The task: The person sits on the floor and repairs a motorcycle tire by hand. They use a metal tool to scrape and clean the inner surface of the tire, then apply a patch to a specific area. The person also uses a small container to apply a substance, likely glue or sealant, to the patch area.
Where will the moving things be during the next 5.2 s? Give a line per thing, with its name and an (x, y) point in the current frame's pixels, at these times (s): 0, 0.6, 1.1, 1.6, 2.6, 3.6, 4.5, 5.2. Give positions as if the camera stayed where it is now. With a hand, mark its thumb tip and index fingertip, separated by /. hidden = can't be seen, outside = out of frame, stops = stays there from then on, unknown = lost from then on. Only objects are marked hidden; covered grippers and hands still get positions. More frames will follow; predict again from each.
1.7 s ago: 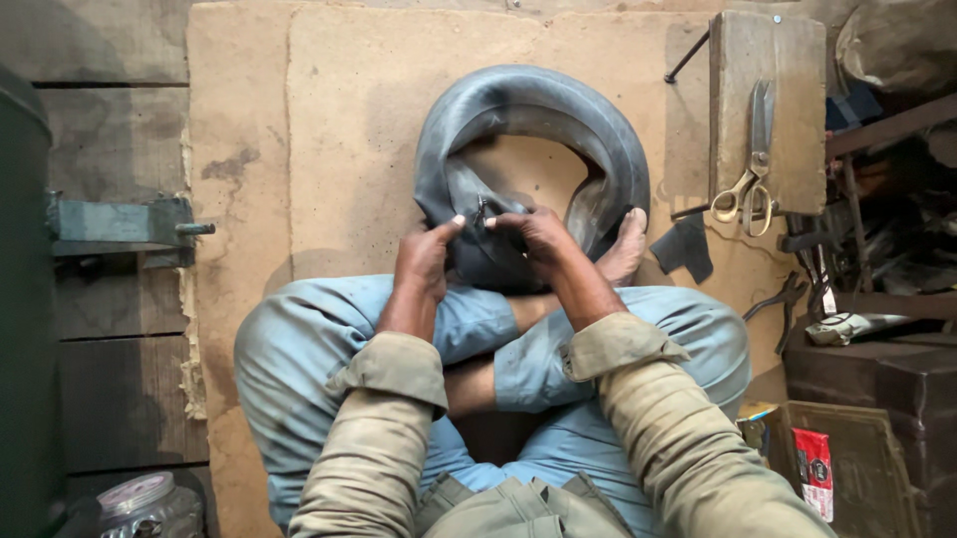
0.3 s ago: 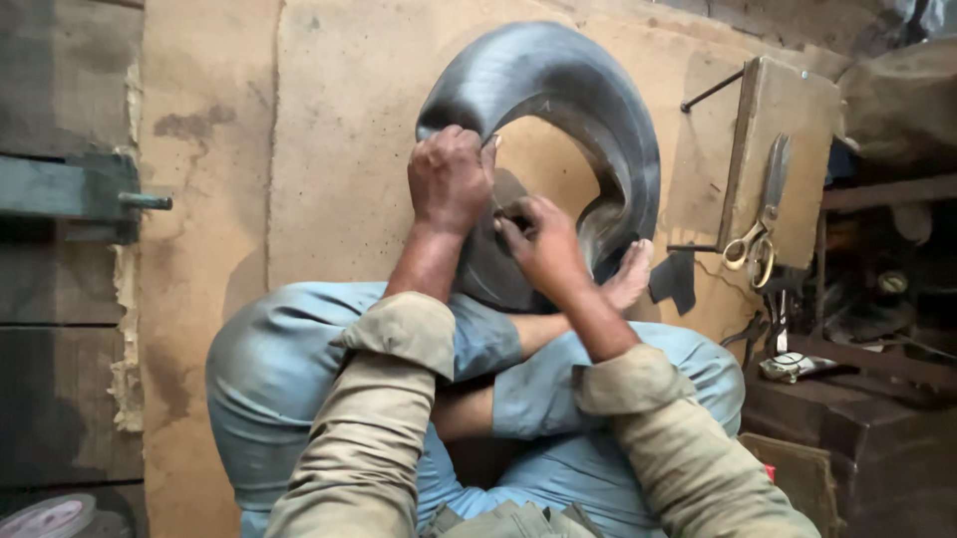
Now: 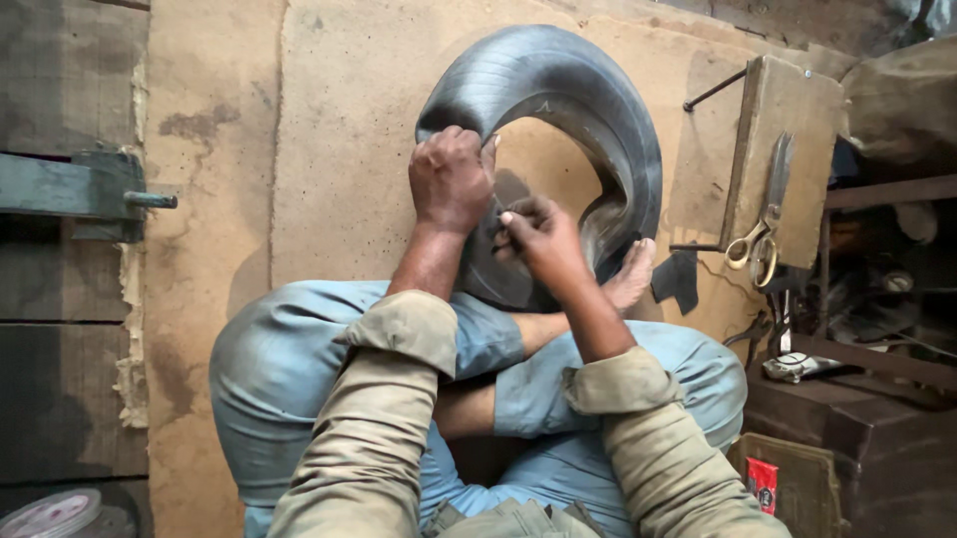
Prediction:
left hand: (494, 141)/(477, 157) (492, 138)/(475, 158) (487, 136)/(470, 154) (496, 204)/(466, 209) (486, 218)/(471, 222) (501, 229)/(454, 207) (508, 229)/(501, 202) (507, 229)/(500, 204)
right hand: (506, 216)/(507, 215) (537, 220)/(537, 221) (545, 233)/(541, 231) (530, 218)/(523, 208) (522, 220)/(519, 230) (521, 236)/(529, 225) (524, 232)/(526, 221) (531, 211)/(546, 238)

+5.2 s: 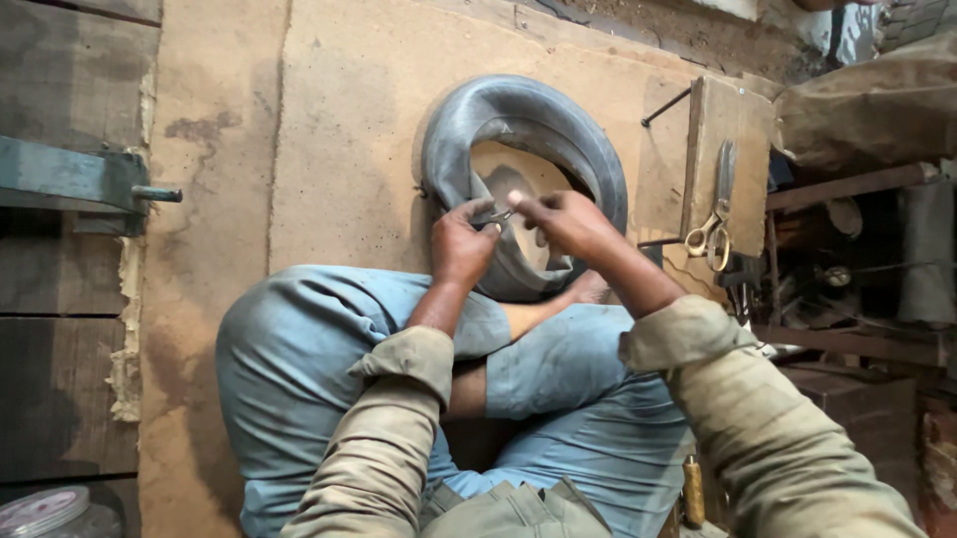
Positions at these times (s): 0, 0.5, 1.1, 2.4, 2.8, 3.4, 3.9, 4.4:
gray rubber inner tube: (523, 187) (524, 187) (523, 182) (431, 152) (475, 177) (459, 204) (459, 204) (506, 204)
small metal valve tool: (507, 214) (510, 212) (506, 208) hidden (723, 487) hidden hidden hidden
left hand: (496, 224)/(488, 203) (496, 226)/(488, 201) (489, 223)/(487, 192) (417, 234)/(396, 195) (438, 218)/(406, 170) (637, 279)/(640, 240) (413, 170)/(390, 136) (444, 182)/(399, 188)
right hand: (517, 202)/(531, 228) (520, 199)/(541, 213) (510, 197)/(528, 200) (780, 467)/(786, 456) (729, 487)/(728, 475) (758, 350)/(763, 340) (792, 237)/(842, 237) (789, 271)/(872, 242)

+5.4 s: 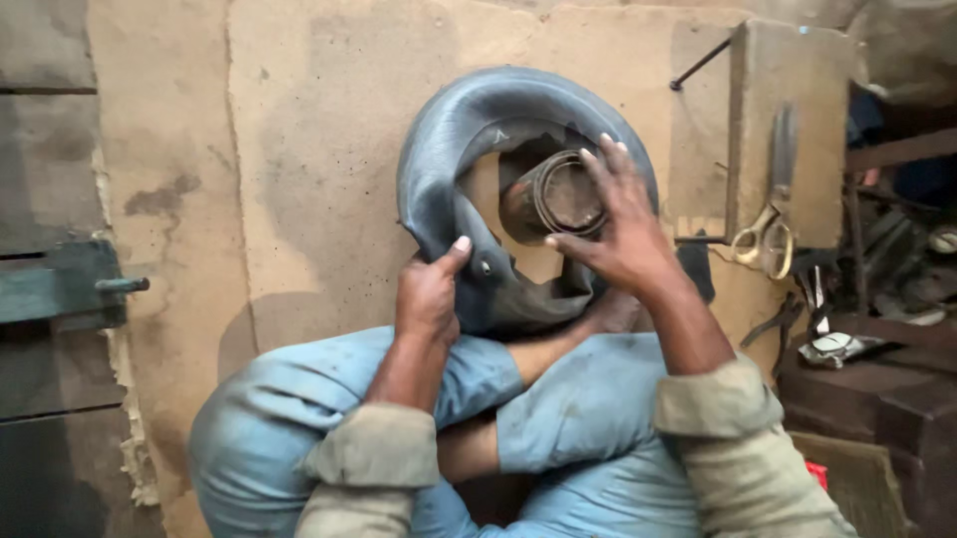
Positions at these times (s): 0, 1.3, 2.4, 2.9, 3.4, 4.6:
rusty glue can: (553, 199) (575, 223) (585, 211) (572, 213) stops
round metal can lid: (571, 193) (598, 214) (642, 213) (607, 213) (600, 215) (591, 208)
dark-handled screwdriver: hidden hidden (801, 237) (822, 246) (892, 301) (684, 274)
left hand: (465, 240)/(466, 232) (445, 238)/(444, 243) (612, 241)/(594, 163) (598, 248)/(580, 146) (578, 245)/(581, 142) (587, 253)/(576, 132)
right hand: (557, 242)/(587, 152) (604, 209)/(605, 192) (794, 251)/(812, 238) (818, 273)/(838, 244) (861, 317)/(870, 277) (683, 288)/(678, 258)

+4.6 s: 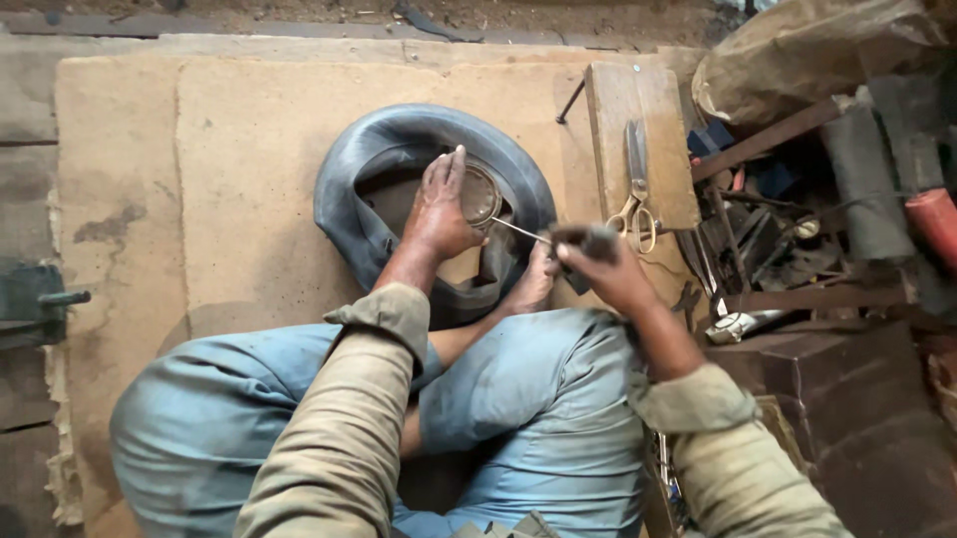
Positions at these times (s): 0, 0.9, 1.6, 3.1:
rusty glue can: (470, 208) (473, 235) (469, 211) (469, 211)
round metal can lid: (474, 196) hidden (423, 136) (644, 158)
dark-handled screwdriver: (556, 241) (561, 268) (580, 253) (592, 200)
left hand: (486, 243)/(457, 143) (492, 239)/(479, 216) (359, 97)/(417, 103) (384, 237)/(387, 250)
right hand: (557, 251)/(551, 229) (565, 288)/(565, 264) (574, 270)/(576, 250) (594, 223)/(611, 200)

